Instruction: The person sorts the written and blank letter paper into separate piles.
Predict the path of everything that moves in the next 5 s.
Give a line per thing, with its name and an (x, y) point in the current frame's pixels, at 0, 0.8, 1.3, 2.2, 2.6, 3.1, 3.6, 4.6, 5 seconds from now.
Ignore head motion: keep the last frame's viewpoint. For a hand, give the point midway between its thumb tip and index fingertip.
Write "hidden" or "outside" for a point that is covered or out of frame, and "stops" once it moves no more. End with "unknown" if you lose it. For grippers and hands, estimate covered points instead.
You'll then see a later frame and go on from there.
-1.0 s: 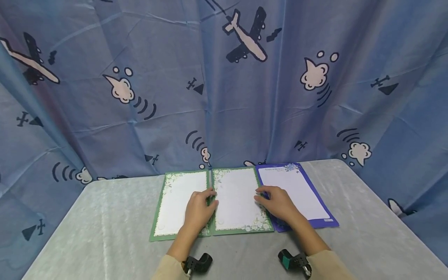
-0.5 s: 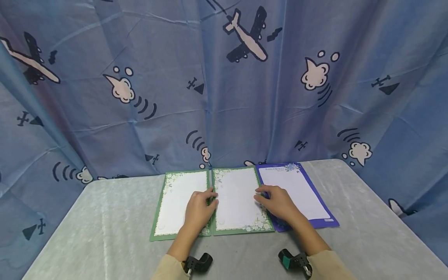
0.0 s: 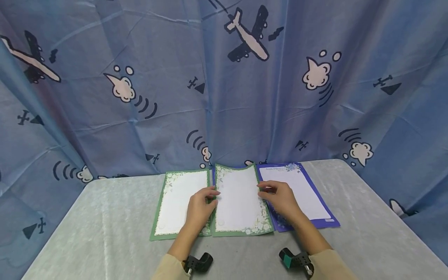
green-bordered letter paper: (240, 200) (239, 199) (236, 198) (235, 195) (224, 192) (202, 189) (197, 191) (194, 208) (195, 207)
left hand: (226, 196) (227, 193) (230, 189) (234, 185) (221, 183) (197, 174) (191, 176) (186, 191) (185, 190)
right hand: (266, 190) (264, 189) (260, 187) (250, 188) (246, 185) (225, 174) (213, 174) (215, 189) (217, 188)

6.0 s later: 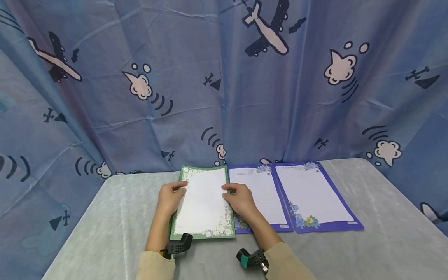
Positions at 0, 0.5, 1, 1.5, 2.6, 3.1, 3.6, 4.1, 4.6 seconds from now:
left hand: (194, 186) (192, 188) (192, 187) (193, 189) (204, 183) (235, 190) (238, 193) (241, 196) (241, 196)
right hand: (230, 190) (229, 191) (230, 192) (229, 193) (233, 183) (260, 181) (284, 187) (284, 190) (284, 191)

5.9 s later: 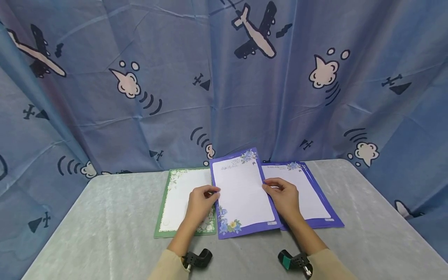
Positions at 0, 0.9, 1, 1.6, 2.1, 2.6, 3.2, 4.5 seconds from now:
purple-bordered letter paper with writing: (243, 193) (252, 191) (255, 193) (278, 183) (294, 185) (298, 190) (295, 195) (298, 197)
left hand: (227, 191) (233, 184) (236, 183) (259, 177) (273, 180) (279, 184) (279, 189) (288, 189)
right hand: (271, 183) (281, 176) (284, 174) (309, 168) (321, 170) (326, 175) (324, 180) (323, 184)

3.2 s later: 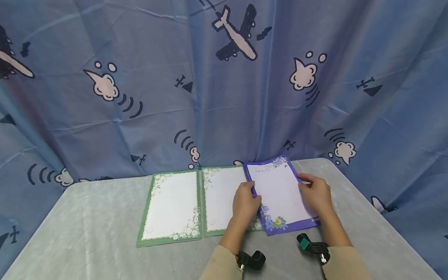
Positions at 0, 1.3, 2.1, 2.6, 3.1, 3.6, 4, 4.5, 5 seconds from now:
left hand: (263, 189) (272, 189) (272, 194) (268, 193) (270, 189) (236, 187) (218, 186) (215, 189) (215, 191)
right hand: (306, 179) (306, 183) (305, 184) (307, 186) (307, 184) (295, 172) (273, 174) (260, 182) (256, 187)

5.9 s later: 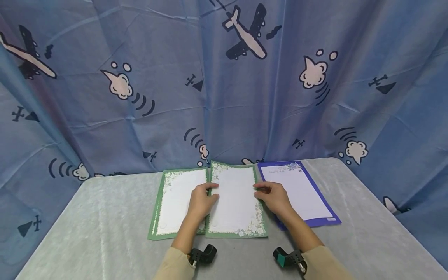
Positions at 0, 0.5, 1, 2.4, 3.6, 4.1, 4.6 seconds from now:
green-bordered letter paper: (236, 200) (234, 197) (234, 192) (214, 195) (188, 200) (184, 200) (183, 202)
left hand: (225, 189) (224, 186) (221, 183) (201, 185) (179, 191) (175, 192) (172, 191)
right hand: (262, 190) (261, 187) (262, 181) (244, 183) (219, 188) (216, 190) (212, 190)

